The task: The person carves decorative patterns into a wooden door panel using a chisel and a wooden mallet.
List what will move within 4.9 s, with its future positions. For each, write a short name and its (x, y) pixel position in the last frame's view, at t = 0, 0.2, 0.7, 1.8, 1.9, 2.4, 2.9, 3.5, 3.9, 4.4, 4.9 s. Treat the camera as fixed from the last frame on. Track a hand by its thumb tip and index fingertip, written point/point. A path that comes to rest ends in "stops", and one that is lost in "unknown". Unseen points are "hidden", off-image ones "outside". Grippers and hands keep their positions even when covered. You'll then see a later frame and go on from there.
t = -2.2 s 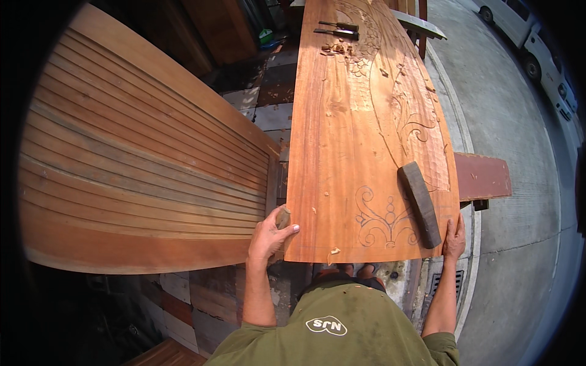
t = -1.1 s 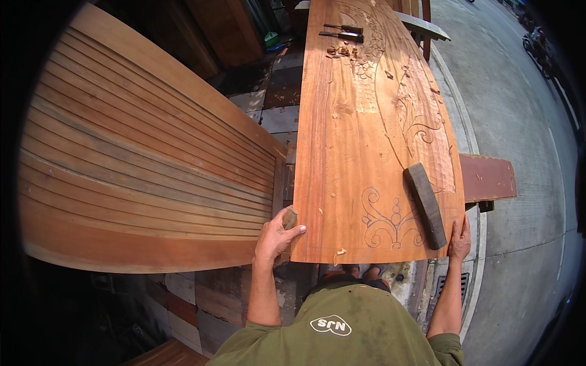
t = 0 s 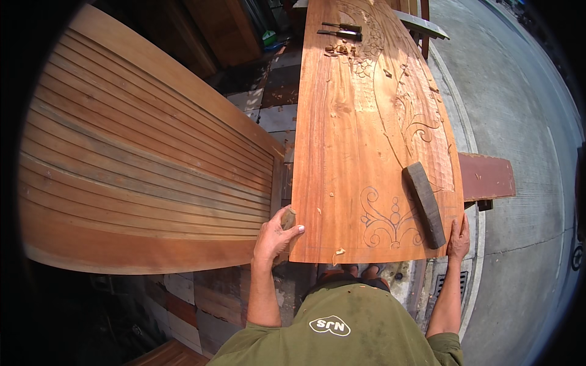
wooden-handled carving chisel: (287, 221) (287, 222) (288, 221) (277, 224) (275, 224) (323, 198) (402, 178) (404, 184) stops
dark wooden block mallet: (425, 205) (425, 205) (425, 205) (425, 205) (423, 202) (432, 196) (478, 210) (467, 213) (480, 199) (429, 141) (475, 138)
left hand: (303, 227)/(289, 208) (303, 227)/(289, 208) (304, 228)/(290, 208) (295, 226)/(273, 209) (293, 227)/(270, 210) (343, 192)/(312, 178) (403, 151)/(405, 151) (411, 151)/(410, 153) stops

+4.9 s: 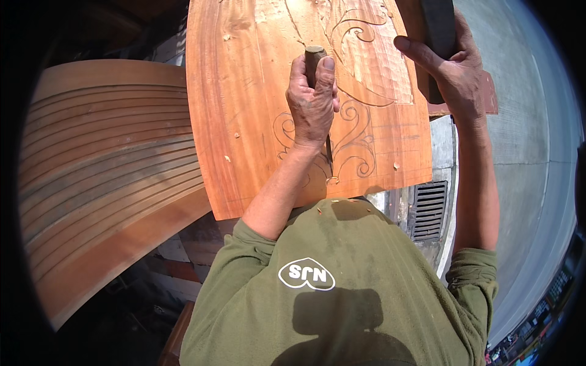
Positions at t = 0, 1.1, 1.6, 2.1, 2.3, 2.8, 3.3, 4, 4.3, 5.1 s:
dark wooden block mallet: (432, 32) (434, 35) (344, 37) (386, 18) (336, 38) (396, 18) (340, 44) (335, 45) (331, 49) (369, 22)
left hand: (326, 59)/(326, 64) (325, 57)/(327, 61) (334, 57)/(334, 64) (334, 57)/(334, 64) (332, 61)/(332, 65) (337, 60)/(338, 68) (333, 62)/(335, 71) (331, 64)/(333, 76) (331, 65)/(332, 77) (342, 69)/(338, 78)
right hand: (397, 40)/outside (400, 47)/(427, 6) (385, 67)/(370, 19) (383, 51)/(380, 8) (382, 68)/(354, 21) (386, 50)/(380, 4) (388, 74)/(357, 28) (380, 72)/(351, 29) (381, 76)/(353, 33) (381, 64)/(365, 18)

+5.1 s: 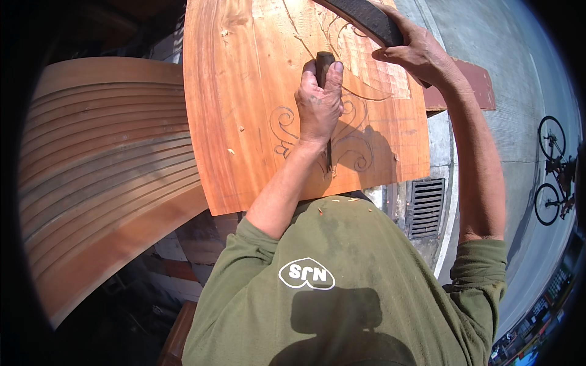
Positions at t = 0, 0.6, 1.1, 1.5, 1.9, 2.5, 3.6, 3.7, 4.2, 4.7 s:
wooden-handled carving chisel: (327, 106) (289, 139) (330, 207) (341, 208) (332, 219) (346, 223) (340, 217) (340, 215) (343, 212) (344, 206)
dark wooden block mallet: (368, 17) (410, 92) (428, 128) (437, 199) (407, 257) (385, 271) (361, 283) (364, 296) (365, 270) (375, 273)
left hand: (339, 63)/(335, 72) (305, 133)/(299, 115) (343, 214)/(334, 187) (372, 237)/(390, 214) (353, 256)/(371, 239) (348, 273)/(356, 245) (338, 264)/(349, 238) (339, 263)/(350, 239) (345, 259)/(353, 235) (351, 255)/(360, 232)
right hand: (379, 59)/(364, 13) (395, 125)/(413, 90) (392, 157)/(413, 144) (398, 209)/(417, 193) (364, 253)/(385, 246) (350, 269)/(368, 270) (326, 266)/(349, 266) (329, 268)/(351, 268) (330, 259)/(348, 258) (339, 262)/(363, 265)

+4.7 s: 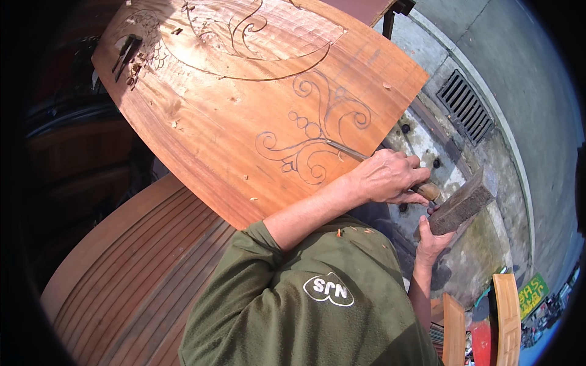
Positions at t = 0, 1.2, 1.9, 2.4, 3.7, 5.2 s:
wooden-handled carving chisel: (383, 167) (385, 160) (387, 153) (384, 147) (379, 138) (370, 122)
dark wooden block mallet: (461, 203) (466, 198) (463, 172) (474, 161) (457, 139) (476, 112)
left hand: (424, 205)/(416, 178) (431, 190)/(417, 166) (435, 177)/(420, 154) (435, 171)/(419, 147) (431, 153)/(412, 133) (423, 124)/(401, 109)
right hand: (423, 219)/(447, 204) (436, 205)/(453, 196) (430, 193)/(448, 182) (444, 187)/(461, 175) (435, 173)/(452, 155) (452, 141)/(464, 125)

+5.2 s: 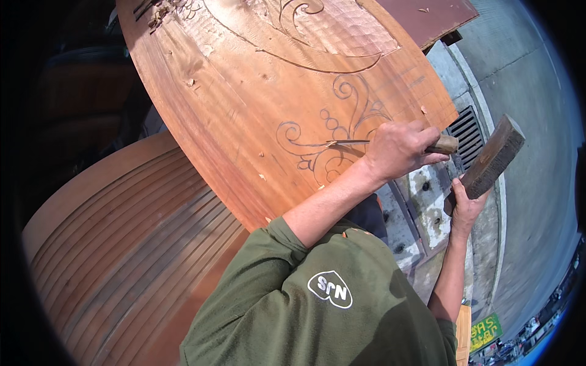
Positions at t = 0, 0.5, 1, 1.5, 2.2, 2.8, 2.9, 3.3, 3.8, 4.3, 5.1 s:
wooden-handled carving chisel: (396, 144) (395, 143) (389, 143) (387, 143) (383, 148) (376, 147) (376, 147) (375, 148) (368, 149) (368, 152) (352, 169)
dark wooden block mallet: (488, 163) (492, 177) (467, 151) (499, 182) (495, 193) (476, 169) (493, 193) (481, 190) (473, 175) (463, 201) (424, 193)
left hand: (443, 162)/(429, 142) (442, 158)/(425, 139) (440, 159)/(421, 139) (437, 162)/(416, 143) (430, 170)/(416, 148) (425, 167)/(414, 143) (425, 167)/(415, 143) (423, 169)/(415, 144) (418, 176)/(410, 148) (413, 182)/(409, 155) (387, 209)/(393, 183)
right hand: (458, 181)/(473, 170) (454, 180)/(471, 166) (448, 179)/(463, 166) (464, 180)/(478, 173) (454, 189)/(470, 182) (442, 188)/(460, 177) (454, 187)/(470, 179) (435, 189)/(455, 180) (436, 194)/(455, 185) (418, 199)/(444, 188) (393, 213)/(420, 206)

